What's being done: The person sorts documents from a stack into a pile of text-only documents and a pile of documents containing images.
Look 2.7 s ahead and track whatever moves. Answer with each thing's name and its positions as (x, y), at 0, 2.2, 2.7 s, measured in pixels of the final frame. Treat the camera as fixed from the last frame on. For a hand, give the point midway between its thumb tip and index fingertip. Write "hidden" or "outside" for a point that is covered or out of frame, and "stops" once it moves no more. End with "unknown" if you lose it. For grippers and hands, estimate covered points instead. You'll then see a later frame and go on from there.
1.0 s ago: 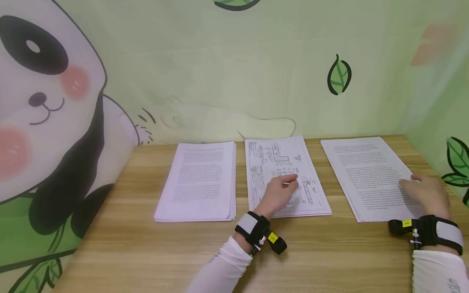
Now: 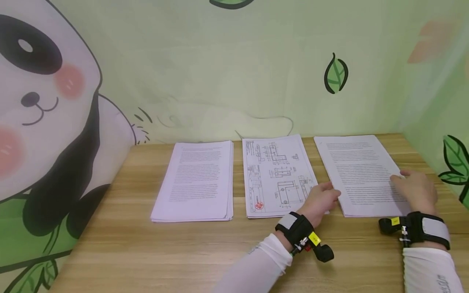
text-only printed sheet: (361, 173) (322, 166) (286, 161)
left hand: (327, 184) (306, 160) (265, 163)

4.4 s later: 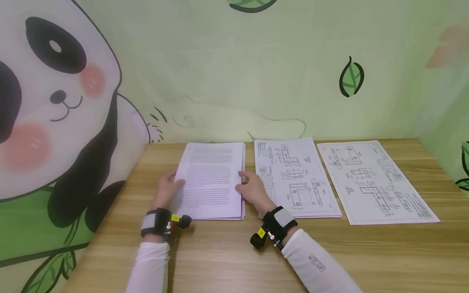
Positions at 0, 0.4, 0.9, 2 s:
left hand: (183, 172) (180, 173) (184, 173) (201, 167)
right hand: (235, 176) (233, 177) (232, 179) (319, 161)

